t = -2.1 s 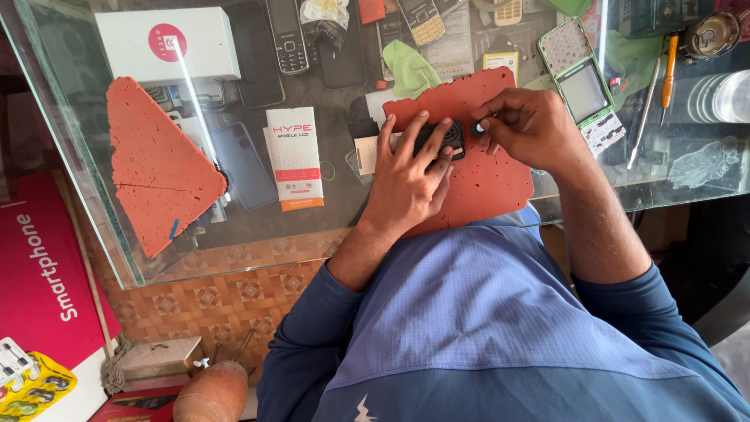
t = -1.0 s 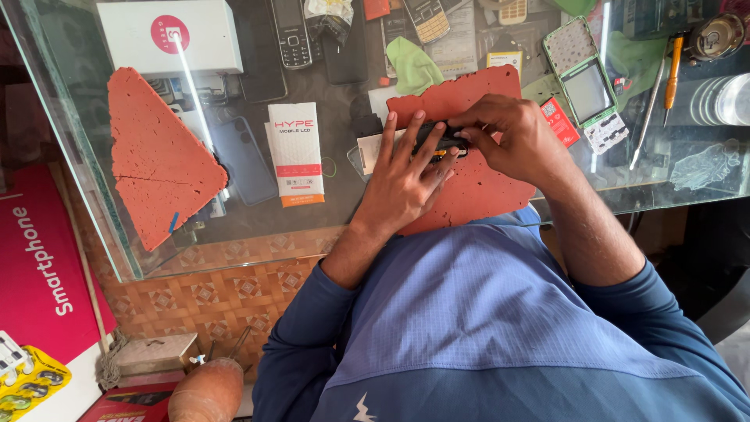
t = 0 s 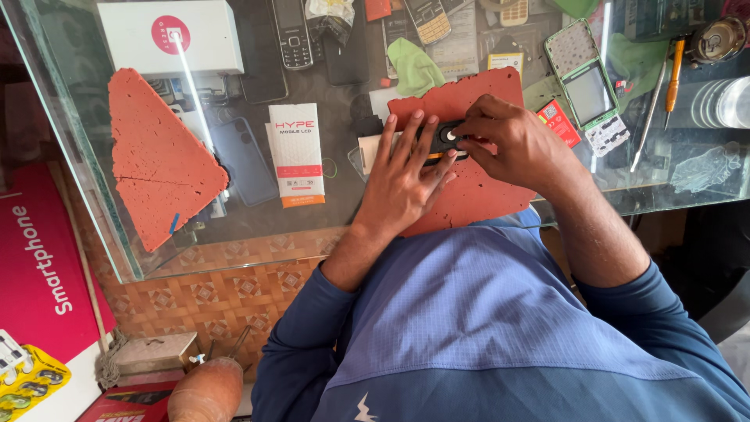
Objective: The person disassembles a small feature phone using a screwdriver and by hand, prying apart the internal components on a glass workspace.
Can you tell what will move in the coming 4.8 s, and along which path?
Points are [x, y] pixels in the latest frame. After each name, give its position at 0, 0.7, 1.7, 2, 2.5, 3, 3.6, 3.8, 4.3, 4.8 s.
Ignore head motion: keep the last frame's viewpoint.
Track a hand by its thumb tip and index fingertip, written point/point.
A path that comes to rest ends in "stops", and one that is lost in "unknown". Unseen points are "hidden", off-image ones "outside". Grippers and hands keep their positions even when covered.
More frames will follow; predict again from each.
right hand: [463, 147]/[456, 135] [460, 136]/[453, 127] [463, 131]/[446, 121] [454, 138]/[450, 123] [457, 147]/[453, 129] [461, 139]/[456, 128] [464, 133]/[450, 128] [461, 137]/[448, 133] [452, 133]/[452, 121] [452, 135]/[455, 92]

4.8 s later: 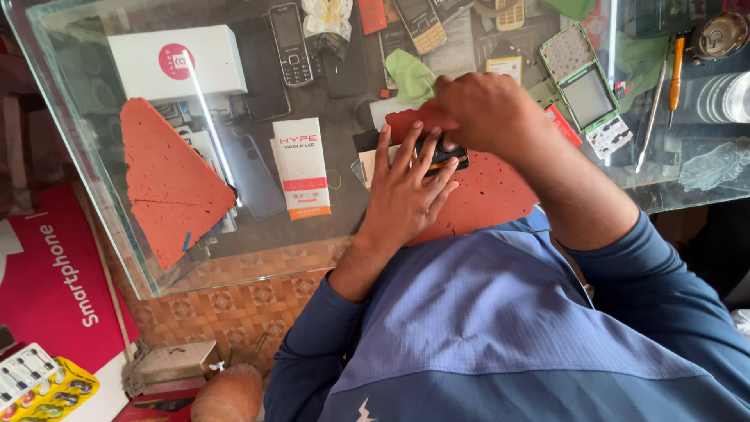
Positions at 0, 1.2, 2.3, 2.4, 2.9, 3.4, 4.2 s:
black feature phone with loose LCD: [424, 156] [461, 158] [460, 158] [460, 159] [459, 159] [463, 160] [455, 156]
left hand: [456, 186]/[454, 159] [459, 129]/[455, 91] [454, 127]/[454, 110] [455, 128]/[453, 111] [457, 125]/[453, 110] [462, 128]/[461, 113] [450, 117]/[448, 103]
right hand: [450, 143]/[451, 101] [476, 134]/[472, 118] [468, 127]/[492, 117] [468, 128]/[489, 111] [469, 129]/[484, 112] [476, 125]/[489, 110] [474, 134]/[476, 119]

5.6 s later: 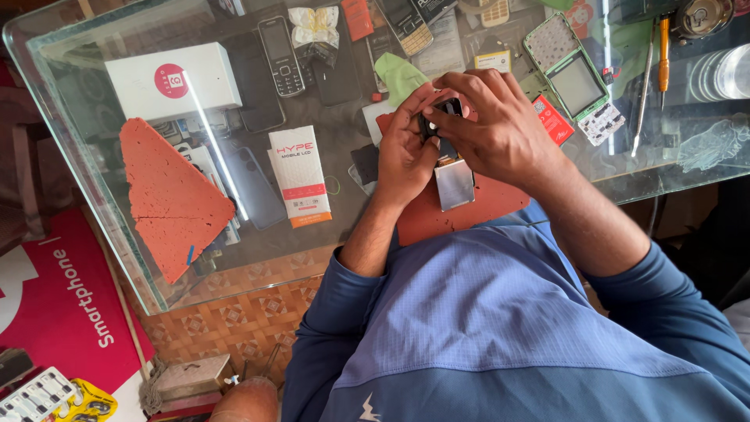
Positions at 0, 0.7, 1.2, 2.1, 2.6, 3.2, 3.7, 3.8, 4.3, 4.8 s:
black feature phone with loose LCD: [448, 152] [446, 154] [441, 153] [434, 161] [427, 160] [430, 162] [434, 158] stops
left hand: [435, 143]/[429, 84] [436, 138]/[427, 82] [428, 126]/[431, 88] [427, 121]/[426, 107] [413, 131]/[412, 115] [417, 131]/[410, 126] [417, 139]/[409, 137] [419, 139]/[410, 137] [415, 136]/[413, 121] [424, 146]/[415, 130]
right hand: [444, 137]/[428, 111] [441, 132]/[437, 110] [450, 122]/[440, 100] [444, 127]/[447, 114] [432, 132]/[437, 128] [435, 128]/[442, 129] [434, 129]/[456, 122] [437, 133]/[449, 112] [432, 141]/[432, 124] [437, 148]/[445, 136]

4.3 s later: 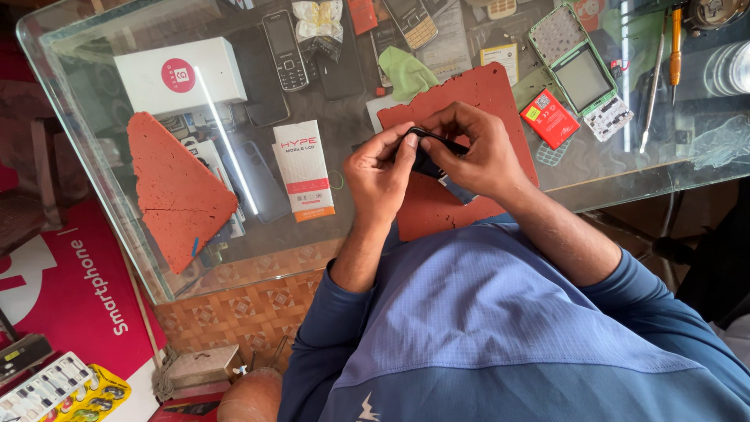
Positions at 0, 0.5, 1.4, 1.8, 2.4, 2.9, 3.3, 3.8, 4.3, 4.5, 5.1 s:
black feature phone with loose LCD: [431, 162] [432, 159] [429, 158] [420, 159] [432, 151] [434, 163] [432, 163] [434, 165] [442, 166] [444, 168] [424, 185]
small round phone speaker: hidden hidden hidden hidden [412, 133] [418, 140] [415, 138] [419, 142] [429, 148] [431, 151] hidden
left hand: [412, 139]/[409, 123] [419, 149]/[410, 134] [416, 146]/[413, 127] [413, 145]/[412, 126] [416, 141]/[413, 116] [418, 146]/[422, 130] [417, 144]/[414, 113] [420, 151]/[424, 125] [430, 153]/[434, 130] [431, 156]/[437, 132] [428, 144]/[432, 134]
right hand: [428, 144]/[429, 127] [433, 151]/[441, 139] [432, 151]/[439, 140] [429, 158]/[428, 142] [448, 137]/[446, 127] [448, 143]/[458, 143] [449, 143]/[457, 140] [450, 135]/[457, 134] [452, 134]/[465, 136] [452, 135]/[468, 138] [471, 148]/[455, 155]

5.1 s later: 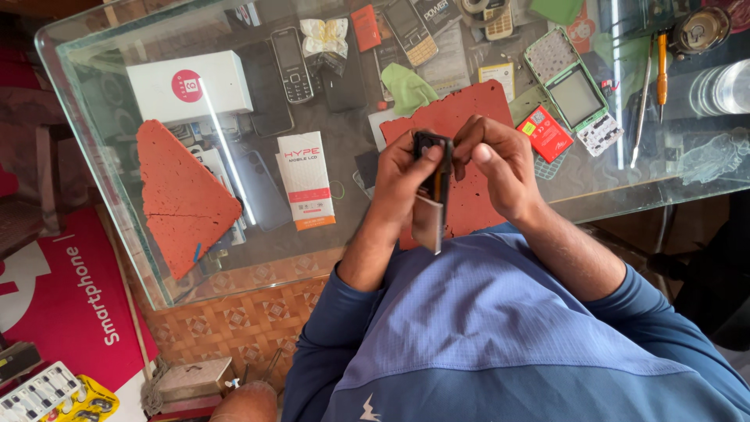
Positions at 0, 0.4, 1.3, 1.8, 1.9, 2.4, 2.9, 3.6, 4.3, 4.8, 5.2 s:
black feature phone with loose LCD: [432, 188] [389, 196] [418, 179] [416, 174] [402, 178] [318, 208] [407, 180] [440, 176] [449, 180] stops
small round phone speaker: hidden hidden [406, 148] [395, 147] [377, 153] [289, 188] [391, 151] hidden hidden hidden hidden
black rectangular backing pad: [367, 168] [367, 168] [367, 168] [367, 171] [367, 172] [366, 175] [437, 130] [429, 148] [440, 154] stops
left hand: [437, 148]/[441, 138] [371, 173]/[424, 132] [423, 139]/[420, 137] [413, 139]/[407, 125] [394, 145]/[388, 131] [299, 185]/[288, 161] [412, 160]/[389, 122] [444, 164]/[436, 121] [441, 157]/[450, 139] [447, 158]/[452, 146] [448, 158]/[452, 141]
right hand: [481, 151]/[464, 159] [529, 144]/[492, 149] [625, 121]/[618, 117] [628, 117]/[627, 108] [578, 123]/[578, 110] [379, 195]/[369, 152] [454, 141]/[448, 115] [452, 140]/[444, 129] [447, 151]/[450, 133] [451, 155]/[456, 143] [450, 152]/[449, 145]

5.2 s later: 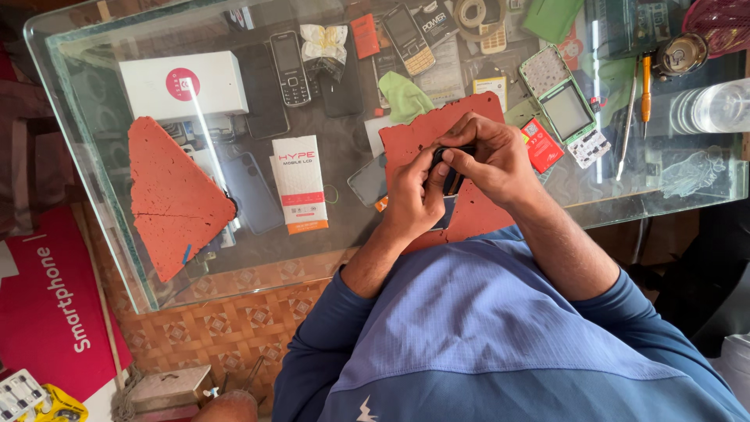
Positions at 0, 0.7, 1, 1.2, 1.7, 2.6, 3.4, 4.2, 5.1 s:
black feature phone with loose LCD: [450, 185] [443, 189] [446, 184] [436, 178] [438, 177] [432, 167] [432, 170] [432, 167] [436, 174]
black rectangular backing pad: [445, 159] [443, 160] [446, 156] [429, 150] [428, 149] [416, 147] [414, 148] [418, 138] [425, 143]
left hand: [447, 162]/[451, 145] [438, 159]/[449, 149] [440, 158]/[451, 138] [436, 154]/[442, 141] [438, 150]/[440, 137] [429, 143]/[427, 131] [426, 141]/[429, 132] [410, 138]/[416, 119] [430, 158]/[432, 116]

